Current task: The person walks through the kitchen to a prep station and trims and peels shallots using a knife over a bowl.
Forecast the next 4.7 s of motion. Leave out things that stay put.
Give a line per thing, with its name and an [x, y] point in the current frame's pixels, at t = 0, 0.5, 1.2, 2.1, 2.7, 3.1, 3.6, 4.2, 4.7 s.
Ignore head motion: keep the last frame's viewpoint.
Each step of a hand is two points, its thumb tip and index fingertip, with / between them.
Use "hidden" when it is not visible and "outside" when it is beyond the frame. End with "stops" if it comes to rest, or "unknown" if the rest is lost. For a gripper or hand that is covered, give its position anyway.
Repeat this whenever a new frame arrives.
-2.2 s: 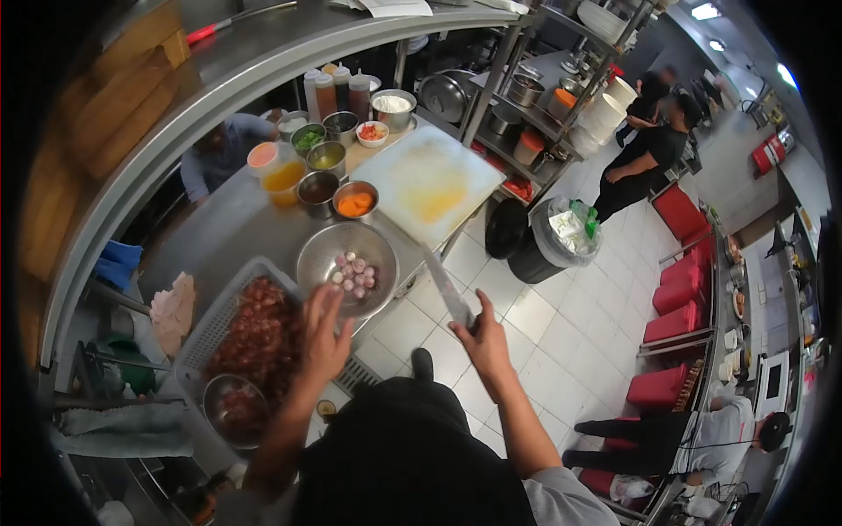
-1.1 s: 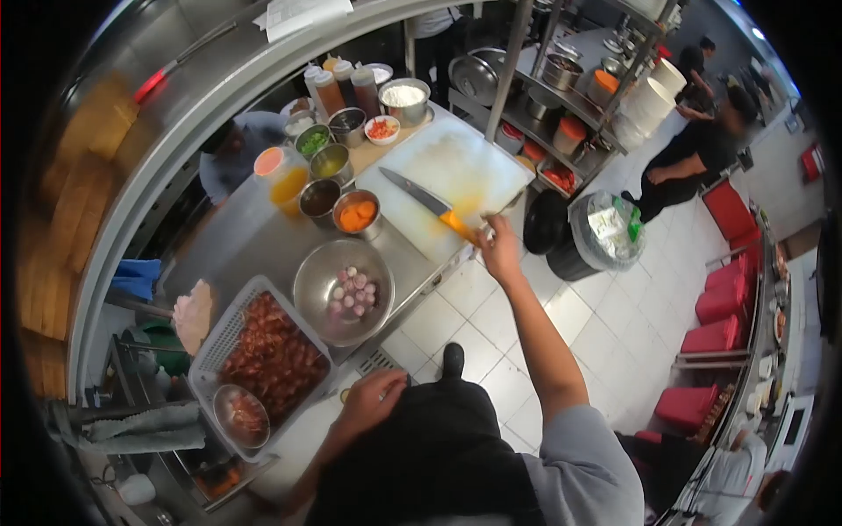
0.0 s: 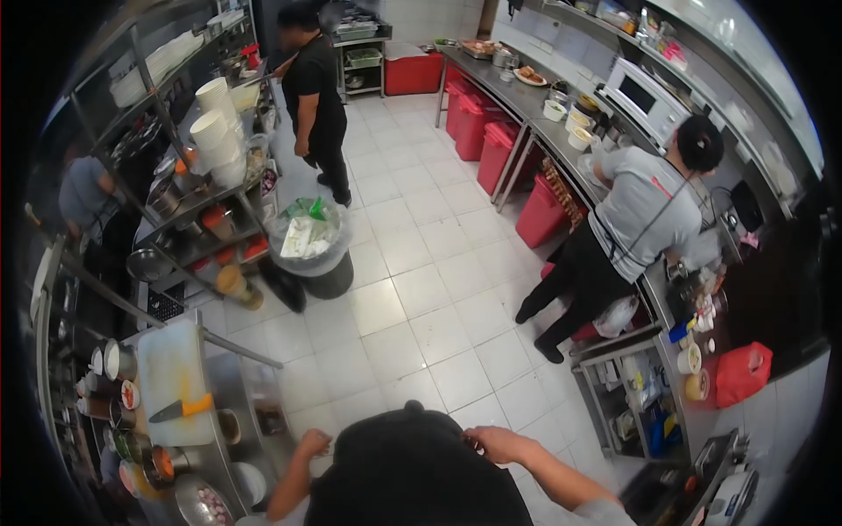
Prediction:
left hand: [331, 438]/[328, 440] [339, 374]/[340, 375] [366, 218]/[366, 216] [389, 151]/[387, 156] [377, 104]/[377, 108] [375, 92]/[373, 95] [390, 50]/[390, 52] [423, 55]/[421, 56] [455, 50]/[454, 52]
right hand: [479, 461]/[463, 440] [477, 365]/[461, 349] [455, 248]/[458, 238] [444, 102]/[444, 105] [446, 59]/[450, 59] [444, 60]/[452, 57] [448, 59]/[456, 57] [444, 34]/[448, 37] [463, 33]/[467, 38]

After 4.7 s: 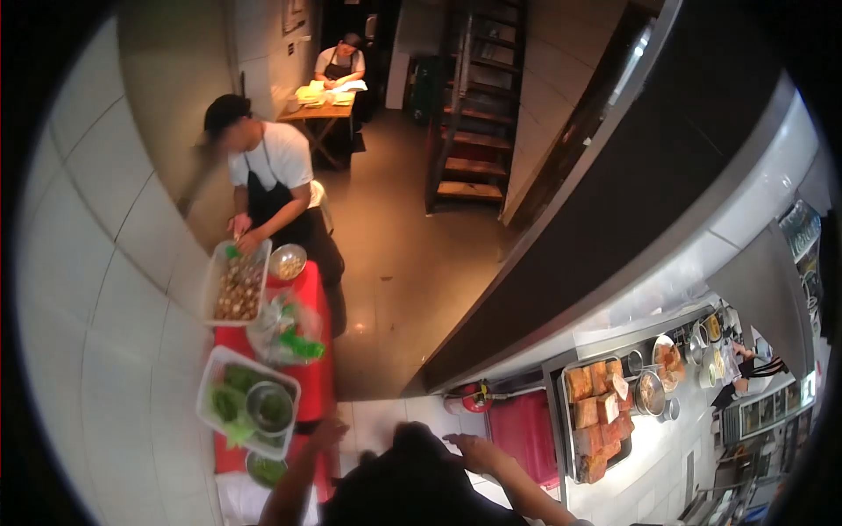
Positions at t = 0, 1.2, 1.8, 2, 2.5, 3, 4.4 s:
left hand: [347, 430]/[347, 429] [385, 187]/[381, 193] [357, 158]/[359, 160] [359, 160]/[359, 163] [366, 108]/[365, 111] [384, 95]/[385, 97] [395, 88]/[392, 90]
right hand: [442, 458]/[446, 438] [409, 185]/[415, 191] [422, 106]/[423, 106] [413, 95]/[413, 95] [412, 84]/[415, 88] [414, 78]/[416, 81] [425, 72]/[425, 74]

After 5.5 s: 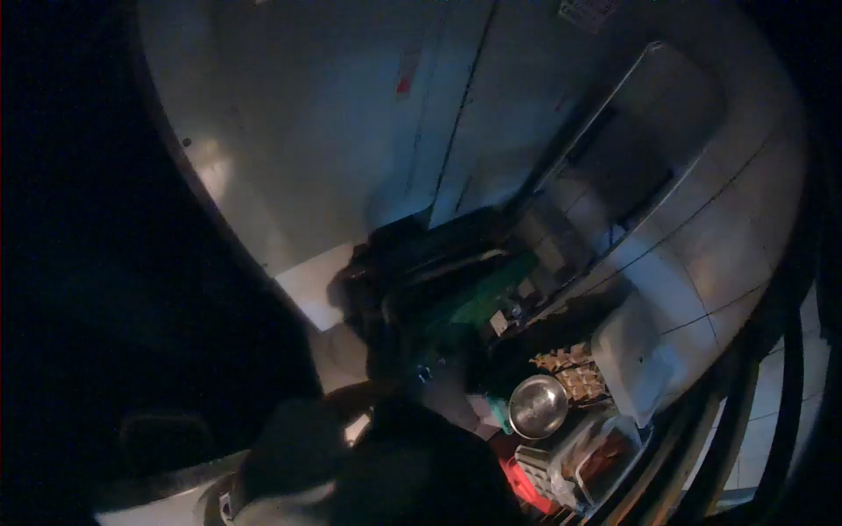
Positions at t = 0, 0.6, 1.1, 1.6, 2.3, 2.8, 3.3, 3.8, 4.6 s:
left hand: [405, 408]/[398, 407] [448, 437]/[441, 432] [497, 446]/[492, 441] [516, 522]/[512, 518] outside outside outside outside unknown
right hand: [488, 484]/[488, 479] [511, 524]/[514, 522] outside outside outside outside unknown

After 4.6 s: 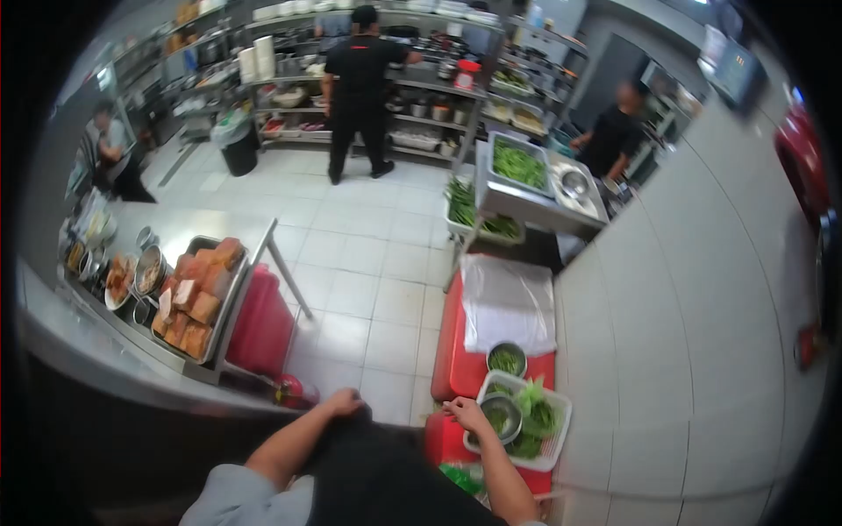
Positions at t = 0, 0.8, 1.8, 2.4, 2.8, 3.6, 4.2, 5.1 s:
left hand: [362, 403]/[357, 398] [270, 198]/[267, 201] [230, 199]/[229, 205] [203, 194]/[202, 196] [184, 189]/[183, 193] [164, 154]/[163, 157] [161, 141]/[162, 143] [181, 94]/[182, 96]
right hand: [445, 403]/[447, 411] [411, 302]/[411, 300] [288, 159]/[291, 162] [272, 160]/[273, 162] [208, 128]/[209, 130] [207, 133]/[209, 133] [195, 89]/[195, 91] [201, 85]/[204, 85]

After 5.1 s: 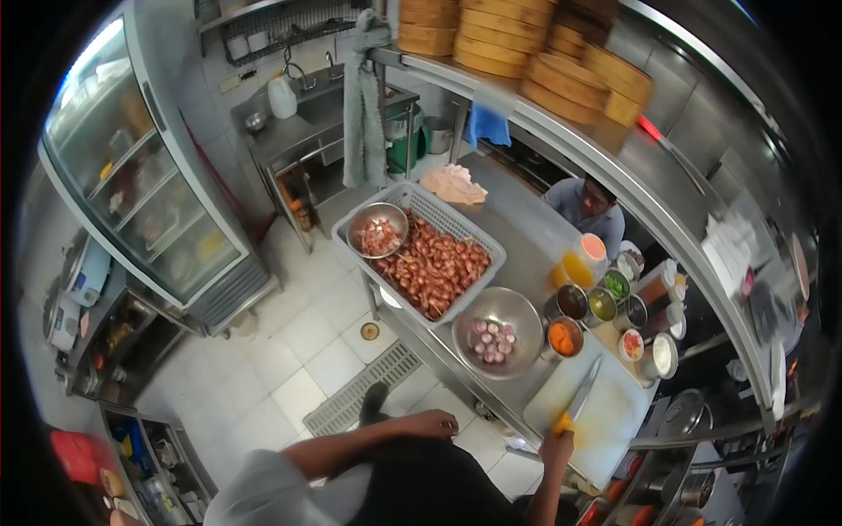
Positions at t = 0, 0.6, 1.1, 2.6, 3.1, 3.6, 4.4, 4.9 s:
chef's knife with yellow-orange handle: [575, 405] [446, 349] [434, 301] [445, 316] [427, 251] [363, 220] [355, 225] [381, 219]
small reddish shallot: hidden hidden hidden [459, 244] [406, 220] [366, 228] [350, 224] [360, 214]
left hand: [456, 434]/[455, 432] [427, 324]/[436, 335] [428, 299]/[427, 314] [462, 249]/[466, 238] [409, 225]/[416, 219] [366, 233]/[374, 225] [347, 225]/[350, 218] [349, 214]/[357, 207]
right hand: [549, 430]/[557, 432] [414, 419]/[432, 410] [428, 338]/[476, 311] [440, 322]/[439, 316] [418, 261]/[431, 256] [360, 233]/[376, 213] [348, 219]/[360, 216] [381, 198]/[378, 210]

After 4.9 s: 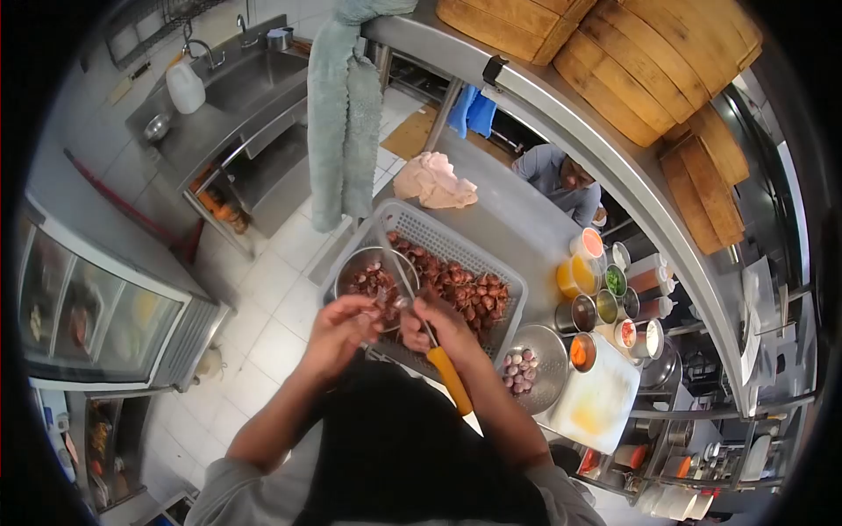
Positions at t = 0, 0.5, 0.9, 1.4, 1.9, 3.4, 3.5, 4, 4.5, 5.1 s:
chef's knife with yellow-orange handle: [424, 327] [400, 315] [393, 315] [393, 319] [407, 330] [389, 310] [394, 311] [385, 311] [390, 310] [395, 314]
small reddish shallot: [380, 313] [346, 295] [374, 310] [380, 318] [390, 316] [376, 309] [379, 307] [372, 310] [374, 305] [379, 304]
left hand: [364, 317]/[370, 302] [338, 296]/[344, 281] [366, 305]/[371, 288] [384, 312]/[385, 295] [387, 319]/[389, 303] [379, 306]/[380, 286] [377, 307]/[379, 287] [374, 306]/[375, 286] [372, 306]/[375, 287] [379, 299]/[389, 284]
right hand: [419, 300]/[412, 310] [389, 302]/[399, 297] [391, 328]/[398, 292] [397, 342]/[408, 303] [407, 323]/[414, 315] [389, 327]/[396, 295] [394, 322]/[396, 296] [387, 330]/[393, 292] [392, 323]/[393, 291] [391, 330]/[404, 293]

